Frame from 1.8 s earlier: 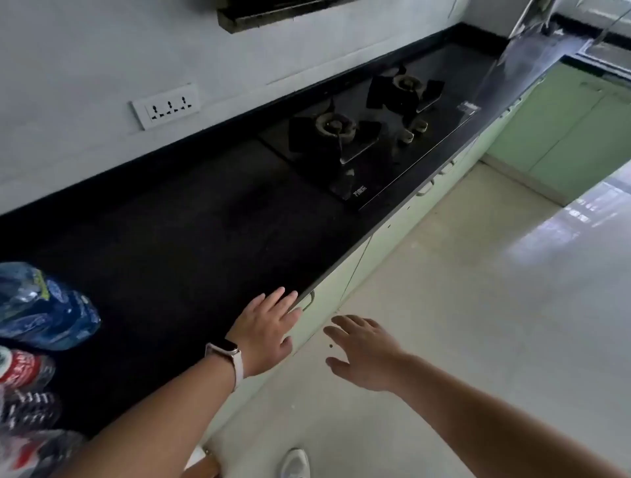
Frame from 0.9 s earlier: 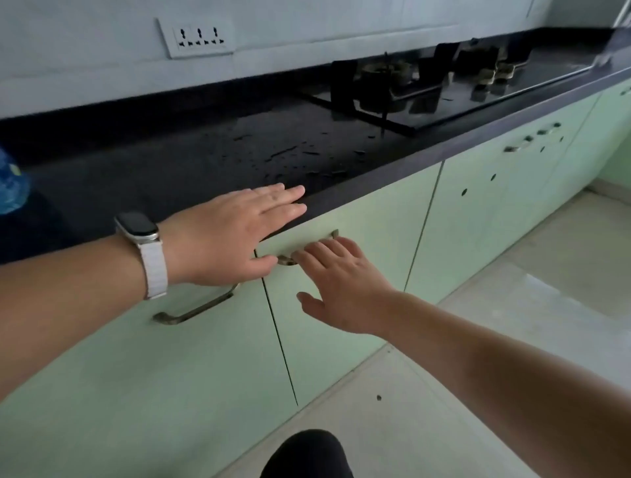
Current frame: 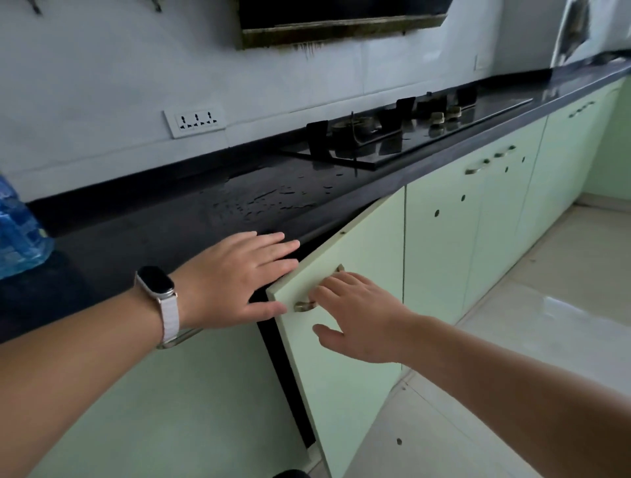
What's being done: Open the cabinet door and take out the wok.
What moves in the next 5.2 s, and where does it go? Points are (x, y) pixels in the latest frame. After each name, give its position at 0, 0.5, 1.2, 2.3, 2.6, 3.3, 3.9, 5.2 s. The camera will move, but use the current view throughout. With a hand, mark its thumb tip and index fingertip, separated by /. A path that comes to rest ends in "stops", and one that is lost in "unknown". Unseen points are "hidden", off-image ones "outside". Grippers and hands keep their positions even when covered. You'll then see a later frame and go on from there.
light green cabinet door: (355, 320) (385, 339) (465, 347) (484, 321) (497, 287) stops
black wok with long handle: hidden hidden hidden hidden (288, 271) (284, 270) (286, 265) (311, 271)
left hand: (290, 304)/(295, 258) (360, 354)/(368, 277) (507, 325)/(519, 268) (447, 303)/(453, 260) (346, 324)/(344, 286) (345, 300)/(331, 277) (347, 283)/(335, 268) (384, 319)/(377, 312)
right hand: (313, 326)/(317, 301) (388, 346)/(385, 322) (553, 344)/(534, 311) (526, 315)/(510, 274) (415, 314)/(407, 280) (343, 272)/(348, 261) (355, 289)/(365, 285) (375, 337)/(377, 337)

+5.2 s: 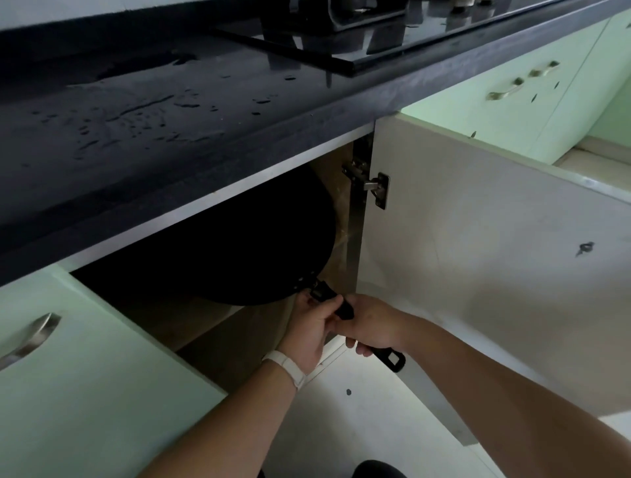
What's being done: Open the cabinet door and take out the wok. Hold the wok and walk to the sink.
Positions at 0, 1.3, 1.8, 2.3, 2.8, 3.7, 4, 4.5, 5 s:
black wok with long handle: (242, 237) (249, 357) (310, 378) hidden hidden hidden hidden hidden hidden
left hand: (342, 300)/(335, 288) (367, 420)/(369, 405) outside unknown
right hand: (327, 323)/(331, 322) (357, 456)/(362, 475) outside unknown

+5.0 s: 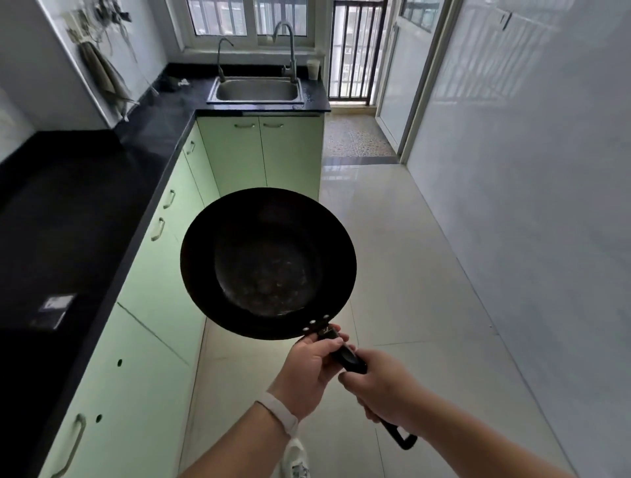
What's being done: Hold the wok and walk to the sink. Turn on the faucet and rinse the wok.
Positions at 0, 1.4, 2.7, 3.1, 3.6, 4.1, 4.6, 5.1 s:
black wok with long handle: (268, 263) (277, 69) (257, 50) (262, 59) (259, 70) (256, 69) (259, 73) (262, 78)
left hand: (340, 345)/(342, 335) (319, 112)/(320, 107) (286, 76)/(286, 74) (291, 80)/(291, 78) (286, 84)/(287, 86) (272, 82)/(275, 84) (271, 63)/(273, 60) (287, 65)/(287, 70)
right hand: (347, 377)/(345, 379) (322, 110)/(322, 118) (289, 75)/(289, 75) (293, 78)/(294, 83) (290, 85)/(290, 88) (277, 86)/(278, 86) (283, 87)/(286, 90) (287, 90)/(288, 90)

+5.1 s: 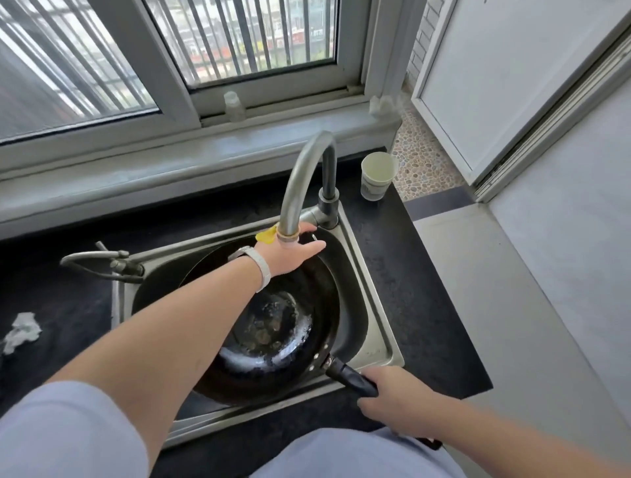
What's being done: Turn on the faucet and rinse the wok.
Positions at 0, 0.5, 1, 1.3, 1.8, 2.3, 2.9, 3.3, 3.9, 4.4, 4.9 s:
black wok with long handle: (258, 319) (266, 312) (267, 315) (267, 314) (272, 316) (266, 320) (271, 318) (275, 316) (276, 317) (261, 319) (246, 328)
left hand: (324, 241)/(317, 228) (314, 241)/(310, 234) (309, 242)/(308, 235) (308, 243)/(308, 234) (312, 242)/(310, 233) (314, 241)/(310, 234) (315, 242)/(308, 234) (316, 241)/(308, 232) (297, 258)/(288, 245) (318, 377)/(317, 391) (349, 362)/(348, 353)
right hand: (366, 401)/(373, 401) (369, 387)/(377, 386) (367, 389)/(375, 389) (366, 390)/(372, 391) (371, 391)/(376, 393) (369, 396)/(375, 395) (371, 394)/(379, 397) (370, 393)/(376, 394) (371, 392)/(377, 392) (369, 382)/(373, 383) (361, 382)/(367, 381)

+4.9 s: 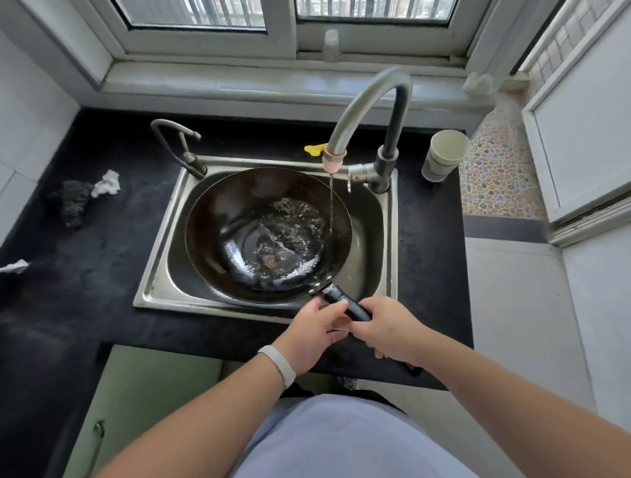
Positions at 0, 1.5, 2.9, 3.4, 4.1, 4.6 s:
black wok with long handle: (268, 237) (250, 214) (260, 230) (248, 196) (268, 164) (268, 179)
left hand: (345, 301)/(347, 297) (322, 303)/(319, 292) (325, 322)/(328, 307) (321, 288)/(325, 271) (343, 260)/(350, 243) (352, 263)/(357, 251)
right hand: (348, 323)/(355, 327) (315, 317)/(320, 336) (318, 340)/(327, 354) (318, 307)/(335, 323) (345, 278)/(362, 291) (351, 284)/(371, 289)

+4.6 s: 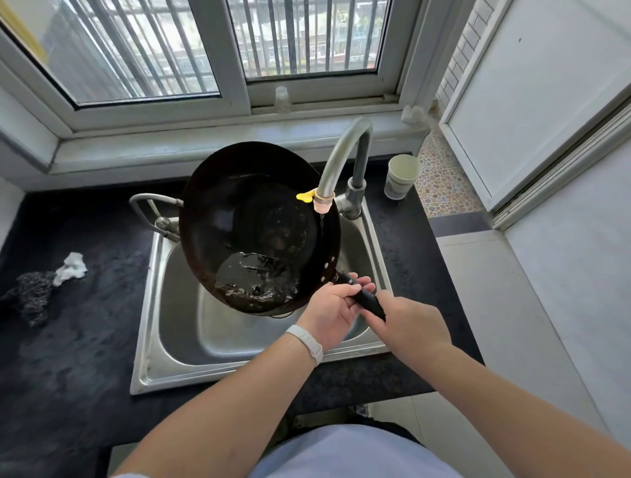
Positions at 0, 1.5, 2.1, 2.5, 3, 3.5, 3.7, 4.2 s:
black wok with long handle: (260, 229) (241, 265) (240, 235) (235, 217) (249, 205) (245, 194) (236, 196) (248, 214)
left hand: (357, 290)/(358, 277) (333, 320)/(330, 322) (334, 288)/(331, 286) (338, 267)/(337, 263) (355, 261)/(353, 255) (355, 249)/(351, 242) (349, 247)/(346, 241) (352, 253)/(351, 254)
right hand: (362, 310)/(379, 310) (334, 338)/(346, 349) (339, 304)/(355, 314) (345, 283)/(360, 287) (362, 279)/(371, 278) (361, 266)/(372, 264) (356, 264)/(368, 262) (360, 276)/(368, 272)

